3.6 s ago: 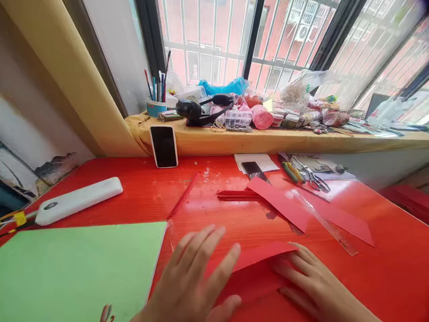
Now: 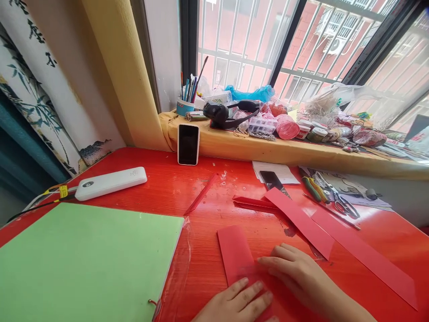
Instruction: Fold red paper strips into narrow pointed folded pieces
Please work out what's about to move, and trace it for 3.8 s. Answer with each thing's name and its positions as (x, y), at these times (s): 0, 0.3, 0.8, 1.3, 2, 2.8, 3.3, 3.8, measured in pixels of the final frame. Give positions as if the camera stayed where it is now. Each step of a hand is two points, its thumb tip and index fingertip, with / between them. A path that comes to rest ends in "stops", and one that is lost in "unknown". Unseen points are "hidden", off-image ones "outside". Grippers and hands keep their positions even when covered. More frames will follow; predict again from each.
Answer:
folded red paper sheet: (247, 277) (243, 280) (246, 280) (246, 278) (246, 273) (252, 287) (257, 295) (257, 293)
clear plastic ruler: (282, 267) (261, 271) (253, 253) (253, 232) (251, 238) (259, 276) (284, 308) outside
left hand: outside/(275, 314) outside/(275, 315) outside/(278, 321) outside (271, 321)/(274, 312) (240, 269)/(240, 236) (243, 289)/(240, 235) (242, 287)/(238, 231)
right hand: (272, 263)/(257, 266) (256, 263)/(244, 271) (250, 248)/(240, 257) (245, 229)/(236, 235) (252, 246)/(239, 249) (272, 300)/(249, 289) unknown

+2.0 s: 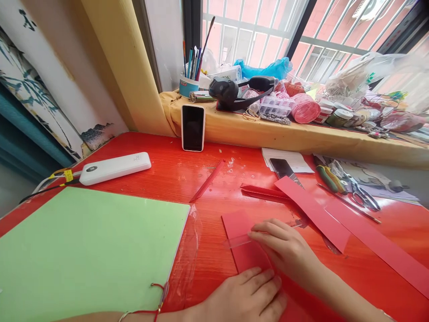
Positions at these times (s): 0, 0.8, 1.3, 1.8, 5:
folded red paper sheet: (253, 261) (260, 275) (265, 283) (265, 281) (257, 269)
clear plastic ruler: (267, 233) (279, 276) (309, 311) outside (306, 253)
left hand: (280, 309)/(283, 300) (248, 257)/(247, 224) (250, 276)/(247, 224) (250, 275)/(246, 219) outside
right hand: (261, 236)/(248, 238) (285, 293)/(258, 279) unknown

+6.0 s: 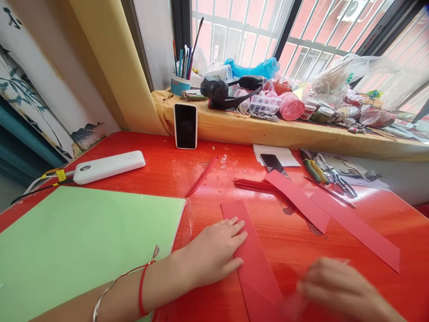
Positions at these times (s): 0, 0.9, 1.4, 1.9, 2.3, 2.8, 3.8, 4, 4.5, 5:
folded red paper sheet: (252, 259) (252, 250) (268, 249) (273, 251) (269, 247) (264, 246) (286, 214) (294, 219) (266, 235) (260, 243)
clear plastic ruler: (305, 293) (356, 225) stops
left hand: (241, 258)/(246, 231) (227, 208)/(237, 210) (239, 218)/(245, 218) (248, 218)/(243, 209) (237, 214)/(236, 195) (222, 211)/(229, 190) (223, 192)/(240, 193) (234, 221)/(220, 207) (239, 198)/(226, 210) (230, 210)/(222, 216)
right hand: (317, 275)/(298, 268) (284, 213)/(274, 202) (294, 254)/(268, 208) (297, 249)/(259, 213) (303, 234)/(270, 201) (285, 217)/(285, 199) (317, 246)/(307, 231) (333, 231)/(310, 222) (303, 216)/(284, 222) (286, 219)/(275, 219)

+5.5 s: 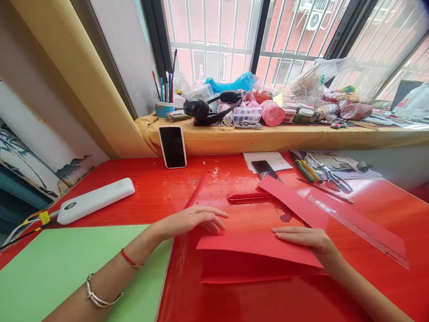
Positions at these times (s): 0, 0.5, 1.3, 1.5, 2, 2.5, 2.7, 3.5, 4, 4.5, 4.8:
folded red paper sheet: (258, 252) (253, 247) (246, 272) (247, 270) (250, 261) (255, 259) (249, 250) (257, 263) (256, 264) (254, 256) (267, 220)
left hand: (220, 218)/(229, 226) (230, 253)/(236, 249) (246, 259)/(242, 257) (244, 251)/(243, 258) (234, 244)/(234, 251) (220, 227)/(215, 222) (212, 237)/(230, 215) (254, 272)/(255, 240) (250, 278)/(253, 236) (215, 231)/(226, 222) (218, 214)/(226, 220)
right hand: (290, 239)/(275, 237) (312, 230)/(289, 225) (258, 244)/(250, 252) (258, 246)/(250, 254) (267, 239)/(260, 249) (278, 236)/(254, 220) (277, 234)/(249, 221) (262, 247)/(246, 228) (263, 249)/(249, 227) (285, 249)/(274, 225) (310, 231)/(298, 215)

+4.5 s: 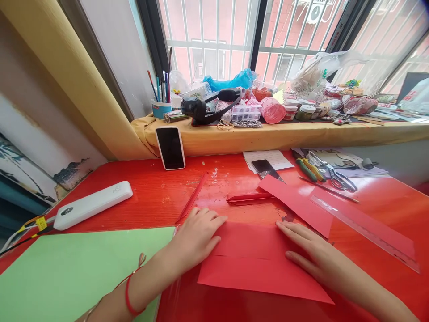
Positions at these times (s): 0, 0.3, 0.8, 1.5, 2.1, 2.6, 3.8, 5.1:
folded red paper sheet: (255, 259) (267, 224) (255, 269) (259, 246) (254, 244) (255, 250) (250, 277) (243, 282)
left hand: (214, 235)/(225, 225) (215, 218)/(224, 224) (218, 308)/(232, 295) (240, 257)/(249, 247) (240, 256)/(244, 244) (244, 253)/(236, 264) (234, 291)/(250, 282) (228, 272)/(246, 286)
right hand: (286, 252)/(275, 227) (313, 234)/(300, 218) (314, 297)/(294, 292) (292, 240)/(286, 218) (283, 259)/(264, 249) (275, 255)/(268, 254) outside/(284, 297) unknown

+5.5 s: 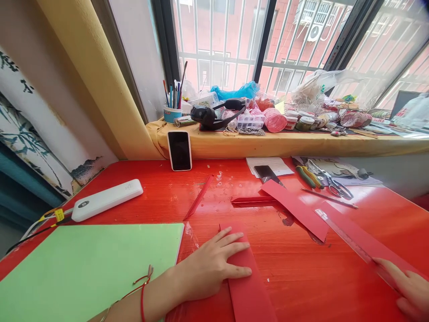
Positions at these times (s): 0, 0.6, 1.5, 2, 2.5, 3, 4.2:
clear plastic ruler: hidden (349, 236) (259, 283) (254, 260) (241, 238) (246, 221) hidden
left hand: (225, 266)/(250, 275) (243, 308)/(254, 273) outside/(247, 240) outside/(260, 283) outside/(260, 286) outside/(265, 272) (239, 289)/(244, 253)

